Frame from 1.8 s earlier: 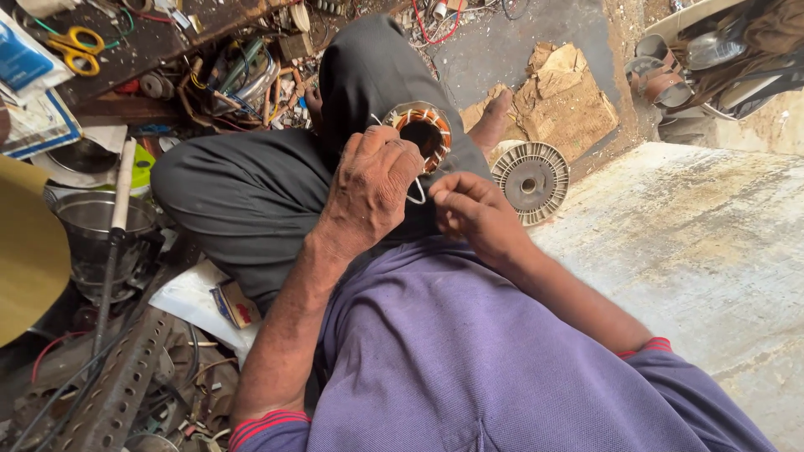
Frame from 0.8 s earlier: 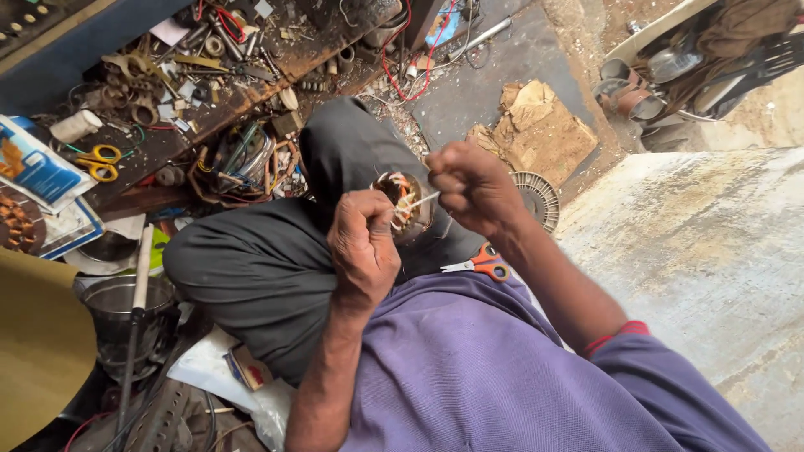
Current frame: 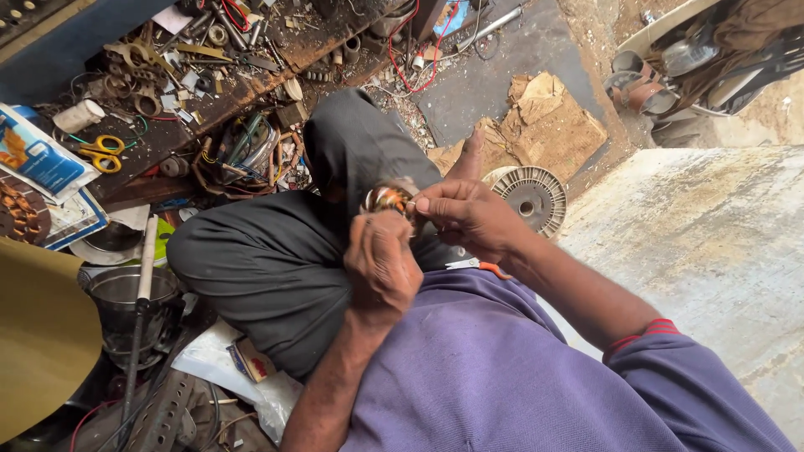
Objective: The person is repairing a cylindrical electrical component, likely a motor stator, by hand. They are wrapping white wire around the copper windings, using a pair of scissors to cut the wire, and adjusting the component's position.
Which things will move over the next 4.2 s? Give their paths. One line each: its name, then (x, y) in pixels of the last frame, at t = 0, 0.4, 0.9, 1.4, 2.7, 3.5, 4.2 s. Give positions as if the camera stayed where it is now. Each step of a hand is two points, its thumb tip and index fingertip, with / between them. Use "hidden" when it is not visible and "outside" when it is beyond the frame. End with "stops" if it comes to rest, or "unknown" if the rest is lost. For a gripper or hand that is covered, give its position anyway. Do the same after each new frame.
copper-wound motor stator: (393, 208) (409, 216) stops
white binding string: (412, 205) (413, 201) (414, 197) (410, 194) (415, 188) (415, 189) hidden
left hand: (406, 221)/(403, 221) (411, 205)/(406, 204) (405, 194)/(401, 165) (401, 192)/(394, 166) (412, 191)/(406, 181) (411, 188)/(398, 182) (413, 186)/(398, 178)
right hand: (421, 201)/(414, 207) (416, 214)/(408, 204) (420, 202)/(416, 197) (423, 198)/(418, 199) (418, 201)/(417, 191) (421, 196)/(418, 193) (420, 195)/(420, 186)

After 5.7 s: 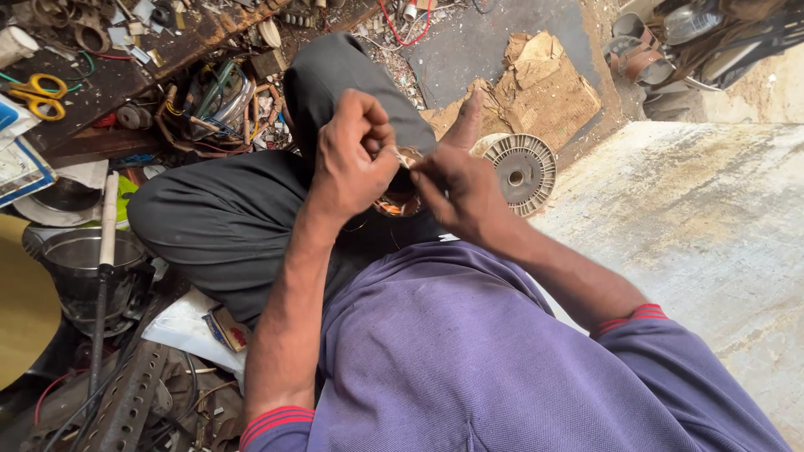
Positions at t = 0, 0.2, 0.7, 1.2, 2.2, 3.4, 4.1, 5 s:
white binding string: (402, 159) (403, 164) (404, 166) (405, 170) (411, 172) (409, 157) (423, 161) (428, 200)
left hand: (391, 136)/(380, 120) (392, 138)/(384, 119) (393, 163)/(395, 153) (398, 157)/(397, 152) (407, 175)/(400, 158) (406, 161)/(397, 161) stops
right hand: (420, 178)/(422, 172) (416, 189)/(420, 179) (414, 187)/(417, 173) (415, 182)/(415, 177) (426, 200)/(415, 188) (423, 160)/(412, 162) (436, 149)/(424, 159) (412, 158)/(409, 164)

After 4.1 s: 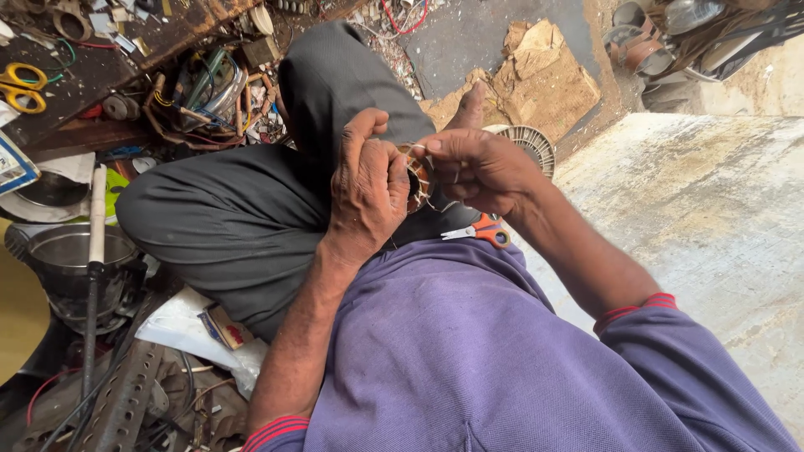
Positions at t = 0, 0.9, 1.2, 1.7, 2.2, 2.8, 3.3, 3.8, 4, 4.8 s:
white binding string: (420, 156) (425, 195) (424, 196) (403, 155) (404, 147) (401, 152) (405, 155) (427, 201) (399, 159) (416, 176)
left hand: (404, 154)/(392, 155) (403, 155)/(395, 158) (396, 150)/(389, 151) (393, 152)/(378, 121) (393, 141)/(388, 129) (397, 143)/(384, 130) (390, 148)/(380, 134) (395, 148)/(394, 129) (379, 136)/(374, 118) (397, 168)/(408, 150)
right hand: (433, 143)/(420, 154) (408, 152)/(405, 158) (407, 166)/(404, 154) (408, 160)/(405, 158) (410, 154)/(413, 148) (407, 155)/(405, 152) (416, 147)/(412, 152) (410, 148)/(409, 156) (412, 161)/(413, 160) (427, 173)/(426, 184)

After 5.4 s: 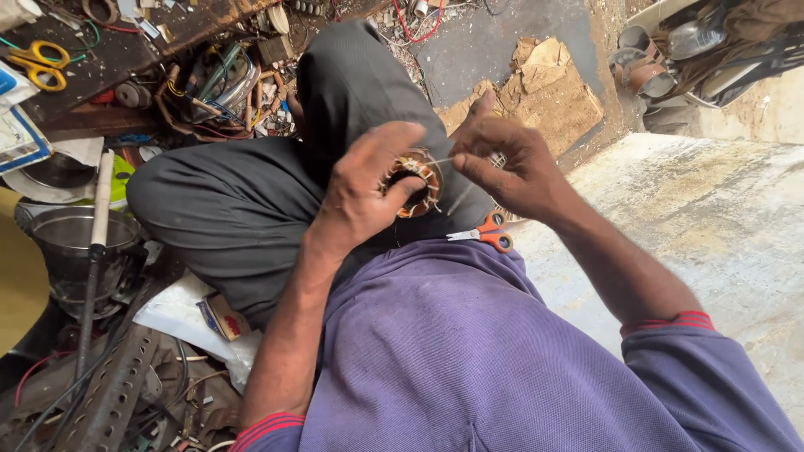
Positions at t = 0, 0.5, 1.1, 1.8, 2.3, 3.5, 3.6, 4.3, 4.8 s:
orange-handled scissors: (484, 232) (476, 231) (478, 235) (458, 209) (454, 208) (449, 206) (447, 206) (446, 202) (444, 199)
white binding string: (452, 173) (443, 150) (441, 155) (438, 144) (437, 142) stops
left hand: (420, 176)/(416, 133) (425, 130)/(416, 130) (411, 136)/(432, 129) (408, 163)/(415, 158) (412, 159)/(416, 156) (407, 163)/(408, 162) stops
right hand: (453, 164)/(455, 159) (481, 240)/(469, 223) (496, 255)/(469, 218) (479, 241)/(442, 212) (475, 236)/(442, 211) (462, 234)/(428, 205) (460, 233)/(430, 204) stops

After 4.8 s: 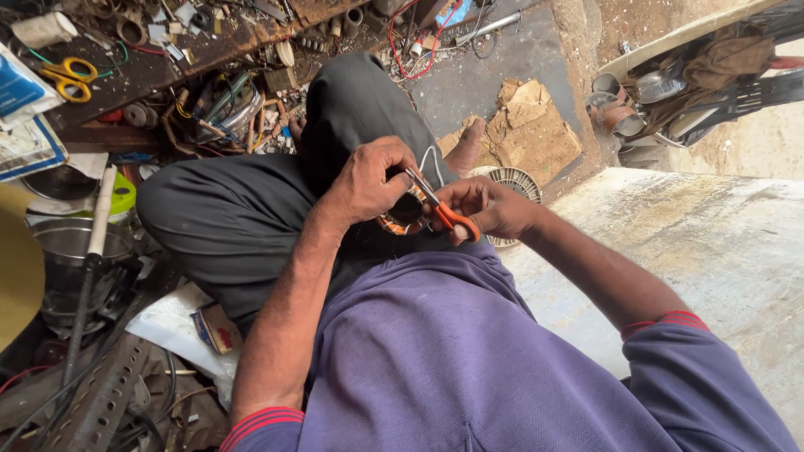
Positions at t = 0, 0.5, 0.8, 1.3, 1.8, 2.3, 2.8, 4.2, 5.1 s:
orange-handled scissors: (443, 210) (444, 207) (442, 207) (442, 205) (445, 210) (439, 209) (450, 234) (446, 222) (429, 210)
white binding string: (433, 158) (433, 157) (432, 158) (433, 158) (432, 163) (431, 164) (434, 176) (432, 172) (428, 171)
right hand: (459, 238)/(429, 213) (457, 234)/(428, 211) (455, 234)/(427, 212) (460, 230)/(429, 208) (459, 235)/(426, 211) (460, 239)/(427, 214) (467, 263)/(435, 235) (470, 237)/(430, 221) (444, 226)/(413, 205)

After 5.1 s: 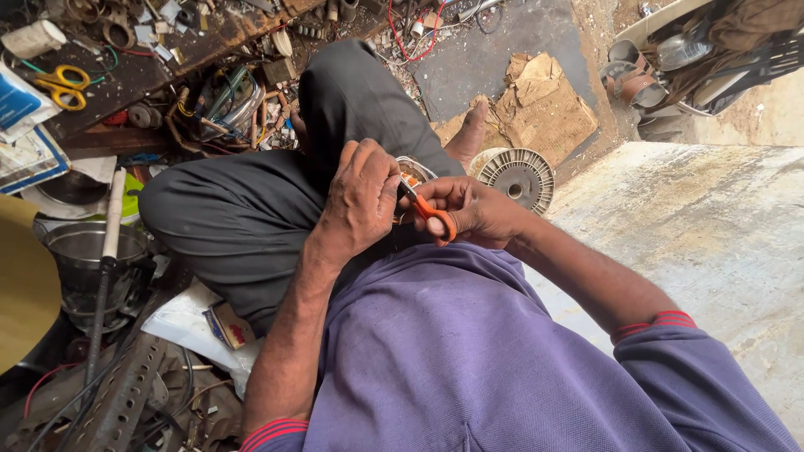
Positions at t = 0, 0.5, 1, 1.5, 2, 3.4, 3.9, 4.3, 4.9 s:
copper-wound motor stator: (400, 192) (399, 193) (399, 193) (397, 197) (384, 201) (399, 193) (404, 194) (394, 197) (392, 194)
orange-handled scissors: (422, 206) (419, 203) (419, 197) (420, 204) (415, 203) (433, 194) (433, 194) (480, 159) (472, 217)
white binding string: (418, 166) (415, 167) (413, 165) (414, 173) (421, 173) (413, 164) (424, 157) (434, 152) (434, 160)
left hand: (398, 174)/(393, 174) (395, 174)/(392, 173) (397, 175)/(392, 176) (397, 181)/(391, 182) (395, 176)/(388, 177) (401, 170)/(393, 167) (419, 180)/(414, 179) (306, 119)/(293, 99) (378, 189)/(378, 153)
right hand: (437, 222)/(406, 201) (433, 214)/(404, 199) (439, 202)/(408, 196) (436, 217)/(407, 203) (429, 215)/(406, 210) (452, 217)/(425, 186) (431, 208)/(430, 187) (480, 183)/(469, 135) (486, 241)/(486, 231)

